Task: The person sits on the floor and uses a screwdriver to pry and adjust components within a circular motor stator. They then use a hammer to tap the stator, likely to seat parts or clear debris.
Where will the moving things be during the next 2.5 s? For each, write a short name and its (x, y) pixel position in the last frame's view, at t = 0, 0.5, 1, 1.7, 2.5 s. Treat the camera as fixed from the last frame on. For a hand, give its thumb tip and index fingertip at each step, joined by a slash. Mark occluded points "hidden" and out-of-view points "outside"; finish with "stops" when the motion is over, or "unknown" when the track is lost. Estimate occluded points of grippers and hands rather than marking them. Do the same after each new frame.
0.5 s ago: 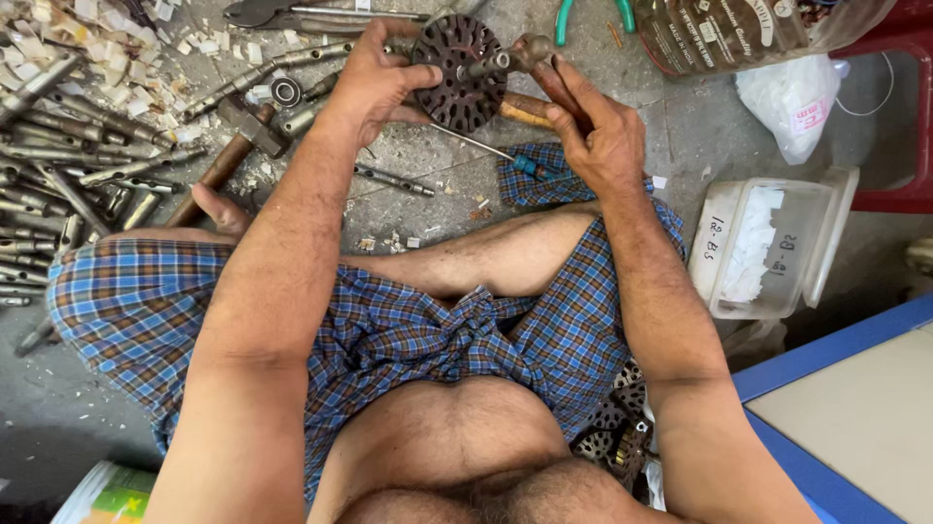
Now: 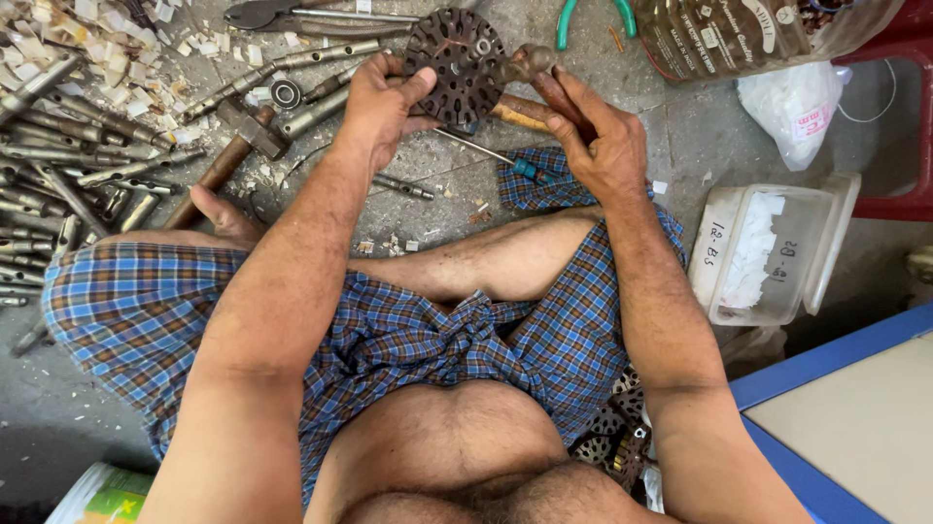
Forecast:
round slotted motor stator with shaft: (455, 65) (451, 62) (433, 55) (432, 62) (501, 163)
hammer with reddish-brown wooden handle: (560, 99) (531, 120) (558, 127) (538, 131) (626, 148)
left hand: (430, 72)/(415, 66) (427, 76)/(413, 69) (412, 65)/(397, 65) (414, 63)/(402, 63) (483, 180)/(460, 142)
right hand: (545, 116)/(564, 69) (520, 140)/(525, 93) (530, 130)/(548, 90) (518, 131)/(527, 85) (486, 242)/(587, 119)

